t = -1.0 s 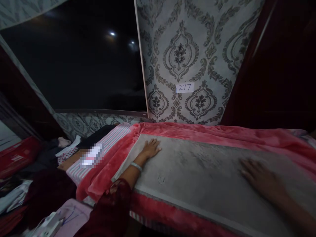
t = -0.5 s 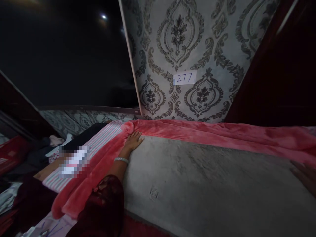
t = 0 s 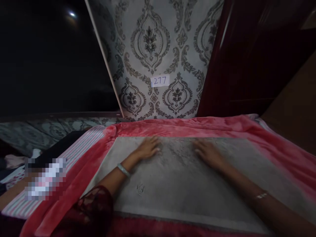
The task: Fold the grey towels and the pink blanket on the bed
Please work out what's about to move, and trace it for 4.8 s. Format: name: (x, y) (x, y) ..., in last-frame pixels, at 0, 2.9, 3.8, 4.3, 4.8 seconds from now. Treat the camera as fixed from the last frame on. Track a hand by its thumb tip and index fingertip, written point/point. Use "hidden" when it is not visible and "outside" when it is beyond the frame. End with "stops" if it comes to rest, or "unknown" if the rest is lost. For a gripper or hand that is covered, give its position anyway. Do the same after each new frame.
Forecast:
grey towel: (190, 174) (206, 185) (211, 177) (208, 175) (212, 177)
left hand: (157, 149)/(159, 140) (125, 159)/(131, 151) (162, 172)/(167, 160) (150, 162)/(149, 155) (154, 164)/(148, 153)
right hand: (197, 150)/(193, 143) (213, 165)/(209, 157) (164, 155)/(163, 143) (189, 154)/(189, 145) (190, 158)/(189, 145)

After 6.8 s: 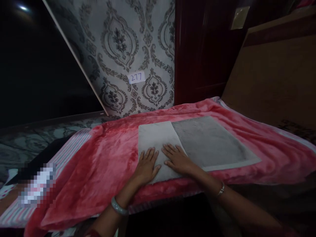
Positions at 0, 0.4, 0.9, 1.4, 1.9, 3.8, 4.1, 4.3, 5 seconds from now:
grey towel: (188, 144) (188, 144) (188, 144) (188, 144) (188, 144) (184, 149) (183, 150) (181, 153) (150, 158)
left hand: (159, 166)/(158, 153) (175, 176)/(176, 158) unknown
right hand: (164, 163)/(161, 151) (157, 145)/(151, 139) (162, 128)/(161, 124) (146, 141)/(142, 135) (145, 131)/(144, 127) unknown

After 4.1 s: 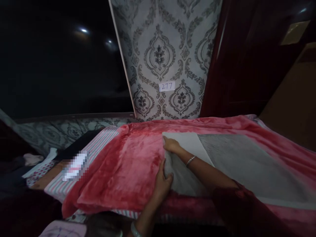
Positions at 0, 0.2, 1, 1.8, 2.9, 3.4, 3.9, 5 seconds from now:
grey towel: (217, 165) (217, 166) (180, 164) (181, 165) (181, 165) (178, 166) (178, 165) (162, 167)
left hand: (172, 174)/(165, 158) (174, 170)/(172, 154) (133, 173)/(132, 166) (173, 189)/(179, 175) (139, 166)/(137, 158) (134, 160)/(132, 159) (135, 161)/(132, 156) (147, 153)/(147, 148)
right hand: (165, 147)/(163, 137) (170, 140)/(167, 130) (146, 160)/(142, 151) (159, 147)/(158, 140) (155, 158)/(155, 147) (175, 163)/(172, 150) (239, 166)/(239, 158) (162, 158)/(160, 153)

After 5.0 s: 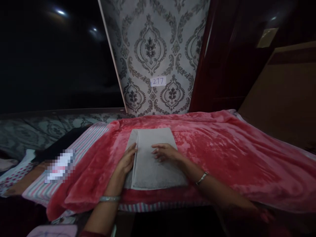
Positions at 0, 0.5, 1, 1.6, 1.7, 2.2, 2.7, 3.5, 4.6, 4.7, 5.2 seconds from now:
left hand: (139, 147)/(139, 143) (140, 147)/(140, 136) unknown
right hand: (154, 151)/(152, 147) (186, 144)/(184, 142) (187, 144)/(184, 142) (187, 144)/(184, 142) (187, 144)/(184, 142) (186, 145)/(184, 142) (186, 145)/(184, 143) (153, 150)/(148, 142) (142, 153)/(135, 148) (138, 158)/(131, 153) (138, 134)/(136, 131)

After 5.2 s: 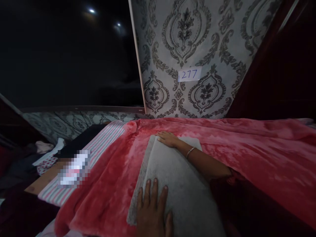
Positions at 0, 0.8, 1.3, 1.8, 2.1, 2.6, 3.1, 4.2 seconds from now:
left hand: (163, 210)/(167, 186) (167, 171)/(172, 159) (168, 159)/(172, 151) (185, 158)/(188, 151) (196, 164)/(200, 155) (196, 167)/(199, 156) (180, 233)/(181, 208) (169, 229)/(168, 205)
right hand: (157, 140)/(155, 135) (164, 211)/(154, 183) (166, 236)/(153, 200) (191, 211)/(178, 186) (195, 219)/(182, 190) outside/(192, 230) (182, 218)/(167, 196) (153, 151)/(150, 143)

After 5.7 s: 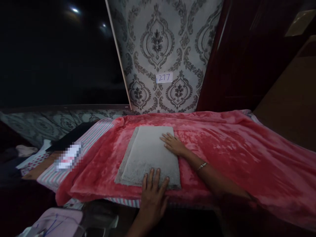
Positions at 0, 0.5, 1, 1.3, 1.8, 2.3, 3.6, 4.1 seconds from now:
grey towel: (151, 155) (151, 155) (152, 158) (152, 157) (155, 159) (155, 162) (181, 154) (170, 163)
left hand: (168, 194)/(168, 179) (150, 185)/(154, 172) (127, 164)/(121, 156) (130, 166)/(124, 155) (130, 169)/(128, 156) (124, 178)/(125, 165) (135, 156)/(134, 148) (141, 144)/(139, 146)
right hand: (164, 146)/(160, 139) (171, 142)/(173, 131) (175, 158)/(177, 145) (172, 161)/(173, 148) (174, 163)/(171, 153) (184, 172)/(179, 163) (192, 151)/(181, 129) unknown

